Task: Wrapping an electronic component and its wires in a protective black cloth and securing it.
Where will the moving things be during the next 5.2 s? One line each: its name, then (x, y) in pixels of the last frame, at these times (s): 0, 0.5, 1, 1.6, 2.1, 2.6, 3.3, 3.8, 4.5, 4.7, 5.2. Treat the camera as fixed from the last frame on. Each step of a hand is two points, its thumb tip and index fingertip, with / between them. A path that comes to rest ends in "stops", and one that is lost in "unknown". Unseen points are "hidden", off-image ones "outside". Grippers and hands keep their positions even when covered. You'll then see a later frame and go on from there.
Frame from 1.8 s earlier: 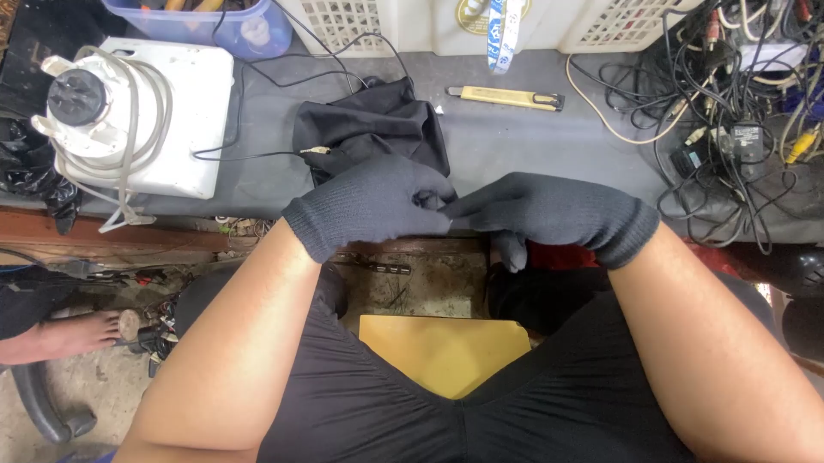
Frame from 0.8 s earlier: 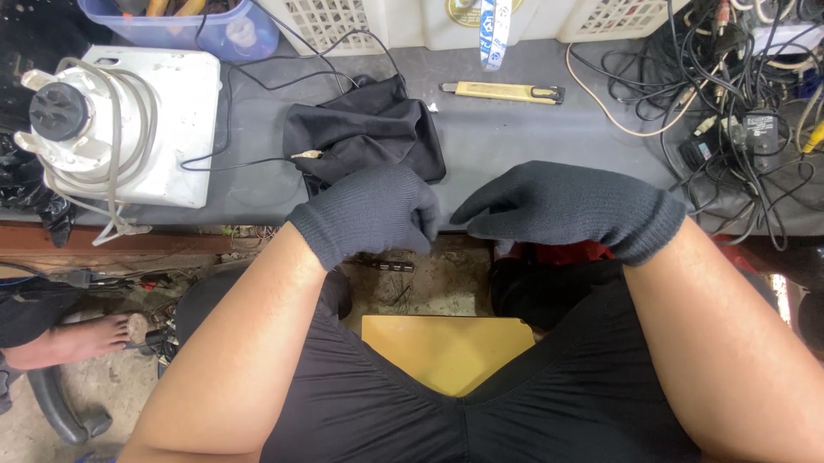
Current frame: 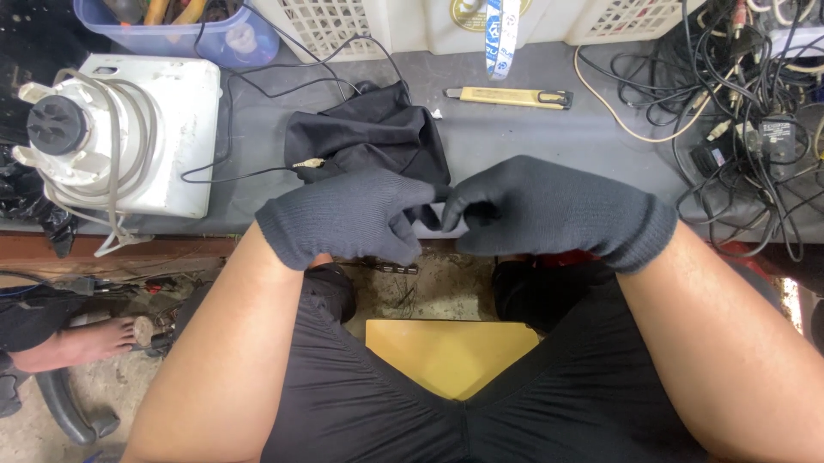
left hand: (411, 257)/(445, 190) (457, 274)/(481, 169) (464, 278)/(491, 173) (439, 259)/(431, 225) (432, 248)/(439, 227) (433, 309)/(435, 267) (426, 308)/(426, 269) (424, 302)/(443, 250) (412, 284)/(447, 252) (406, 282)/(456, 243) (424, 278)/(443, 222)
right hand: (457, 241)/(437, 233) (448, 258)/(432, 263) (439, 257)/(442, 258) (449, 223)/(472, 234) (450, 224)/(460, 214) (447, 222)/(463, 204) (453, 219)/(459, 203) (437, 205)/(465, 200) (463, 228)/(473, 223) (462, 231)/(469, 227) (439, 237)/(460, 215)

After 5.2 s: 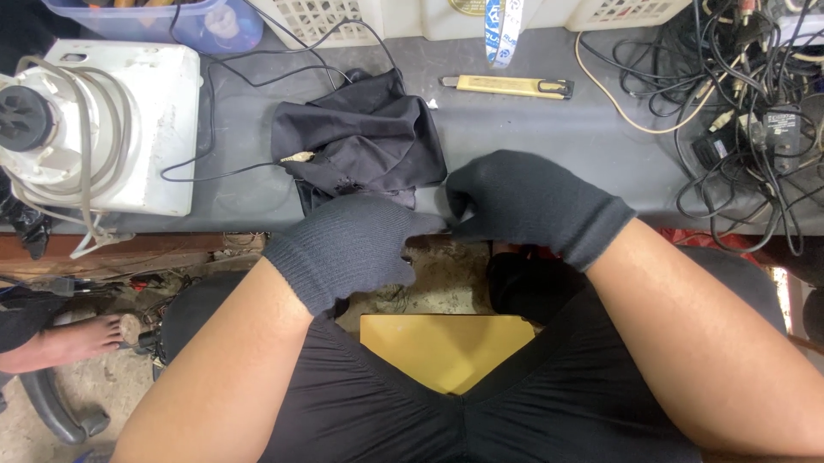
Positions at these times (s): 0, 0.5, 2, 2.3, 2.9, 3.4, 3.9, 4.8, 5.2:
black cloth: (358, 139) (358, 139) (358, 139) (358, 139) (358, 139) (358, 139) (358, 139) (358, 139) (322, 170)
yellow utility knife: (506, 85) (506, 85) (528, 145) (532, 150) (536, 155) (519, 204) (506, 207) (520, 83) (520, 83)
left hand: (423, 278)/(442, 219) (440, 217)/(432, 195) (548, 137)/(536, 128) (552, 145)/(541, 132) (561, 152)/(545, 148) (532, 205)/(493, 213) (469, 138)/(451, 186) (281, 126)/(271, 84) (258, 160)/(250, 158)
right hand: (438, 235)/(459, 211) (452, 202)/(472, 196) (547, 191)/(561, 183) (540, 189)/(558, 178) (574, 170)/(573, 163) (526, 183)/(512, 172) (523, 196)/(513, 188) (444, 125)/(452, 81) (311, 172)/(293, 133)

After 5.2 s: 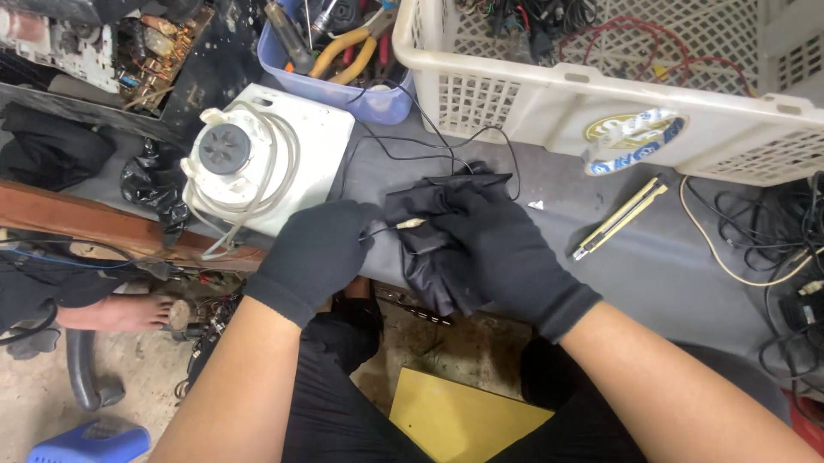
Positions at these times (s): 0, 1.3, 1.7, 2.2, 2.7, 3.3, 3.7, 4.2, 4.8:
black cloth: (435, 247) (456, 244) (442, 224) (422, 241) (437, 212) (458, 229) (467, 216) (453, 245) (457, 243)
thin black cable with cream plug: (407, 224) (427, 172) (378, 109) (412, 129) (397, 122) (440, 209) (452, 193) (430, 148) (427, 163)
left hand: (386, 228)/(372, 219) (454, 209)/(433, 170) (383, 144)/(383, 146) (411, 142)/(418, 147) (394, 140)/(392, 133) (416, 221)/(422, 232) (443, 199)/(453, 201) (436, 190)/(450, 168) (439, 204)/(453, 186)
right hand: (430, 249)/(424, 214) (473, 195)/(462, 177) (489, 174)/(475, 185) (441, 247)/(425, 213) (495, 167)/(486, 184) (495, 149)/(475, 156) (490, 166)/(477, 168) (451, 205)/(445, 197) (458, 189)/(444, 196)

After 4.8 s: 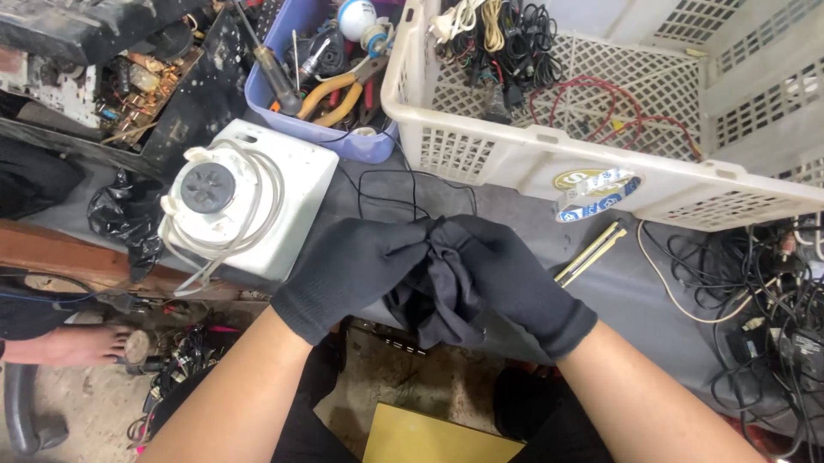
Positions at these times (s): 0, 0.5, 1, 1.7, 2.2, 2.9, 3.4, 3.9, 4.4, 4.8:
black cloth: (440, 286) (440, 279) (426, 274) (438, 290) (426, 286) (437, 296) (429, 288) (443, 268) (448, 261) (455, 250)
thin black cable with cream plug: (412, 203) (411, 202) (432, 220) (414, 206) (415, 215) (416, 209) (429, 224) (432, 220) (429, 207) (432, 224)
left hand: (423, 245)/(437, 228) (429, 250)/(438, 243) (407, 222)/(425, 213) (430, 255)/(424, 245) (428, 248)/(436, 230) (431, 244)/(437, 229) (427, 210)/(411, 234) (421, 220)/(407, 245) (435, 233)/(430, 221) (443, 244)/(421, 260)
right hand: (442, 233)/(428, 237) (471, 212)/(440, 223) (446, 222)/(432, 213) (437, 250)/(448, 258) (441, 228)/(427, 243) (448, 213)/(435, 232) (440, 254)/(436, 224) (488, 185)/(463, 190) (445, 243)/(437, 194) (500, 185)/(440, 178)

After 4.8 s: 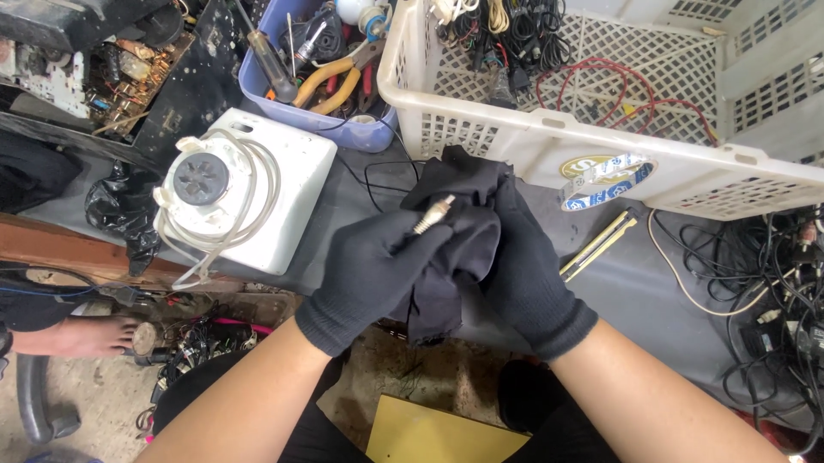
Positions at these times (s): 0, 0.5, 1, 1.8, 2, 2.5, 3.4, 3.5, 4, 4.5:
black cloth: (457, 242) (423, 220) (442, 243) (468, 222) (454, 218) (500, 172) (504, 252) (506, 254) (509, 256) (478, 256)
thin black cable with cream plug: (434, 215) (330, 160) (403, 228) (415, 183) (416, 167) (473, 188) (422, 184) (408, 195) (428, 186) (426, 181)
left hand: (445, 236)/(422, 253) (350, 176)/(340, 213) (423, 230)/(403, 255) (429, 196)/(416, 173) (403, 178)/(396, 173) (456, 202)/(454, 196) (481, 232)/(479, 206) (484, 239)/(482, 197) (487, 233)/(476, 230) (480, 219)/(467, 222)
right hand: (506, 173)/(443, 167) (497, 181)/(443, 174) (462, 252)/(420, 221) (456, 233)/(444, 212) (442, 233)/(434, 215) (473, 203)/(478, 195) (515, 237)/(507, 238) (521, 235)/(509, 237) (523, 243)/(528, 246) (494, 234)/(503, 244)

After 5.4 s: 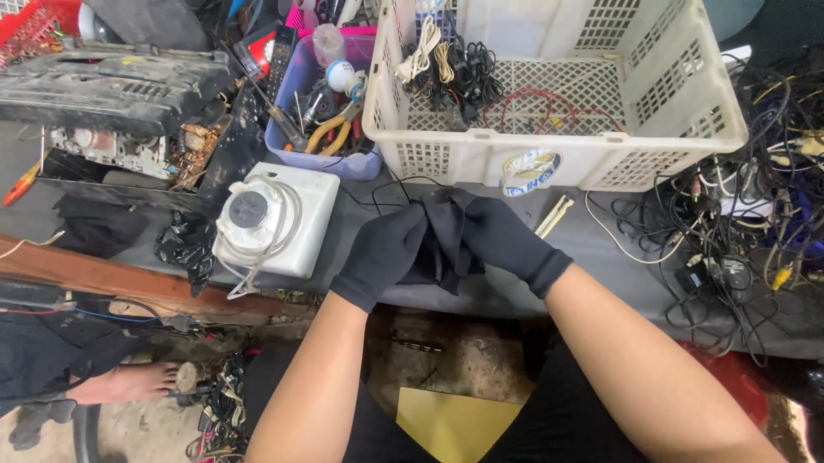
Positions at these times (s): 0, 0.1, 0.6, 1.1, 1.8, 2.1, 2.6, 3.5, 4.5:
black cloth: (442, 240) (449, 237) (447, 236) (454, 243) (463, 220) (455, 239) (459, 247) (463, 250) (443, 232)
thin black cable with cream plug: (399, 186) (402, 186) (401, 183) (403, 185) (436, 200) (410, 189) (406, 185) stops
left hand: (424, 225)/(424, 208) (432, 227)/(431, 223) (427, 219)/(428, 214) (444, 229)/(430, 238) (424, 207)/(424, 205) (444, 222)/(442, 216) (447, 223)/(448, 215) (454, 223)/(441, 219) (436, 203)/(431, 232)
right hand: (450, 207)/(456, 224) (451, 206)/(458, 223) (450, 214)/(451, 230) (459, 208)/(459, 230) (481, 181)/(467, 205) (445, 185)/(453, 224) (461, 198)/(453, 222) (441, 213)/(443, 219) (435, 202)/(440, 212)

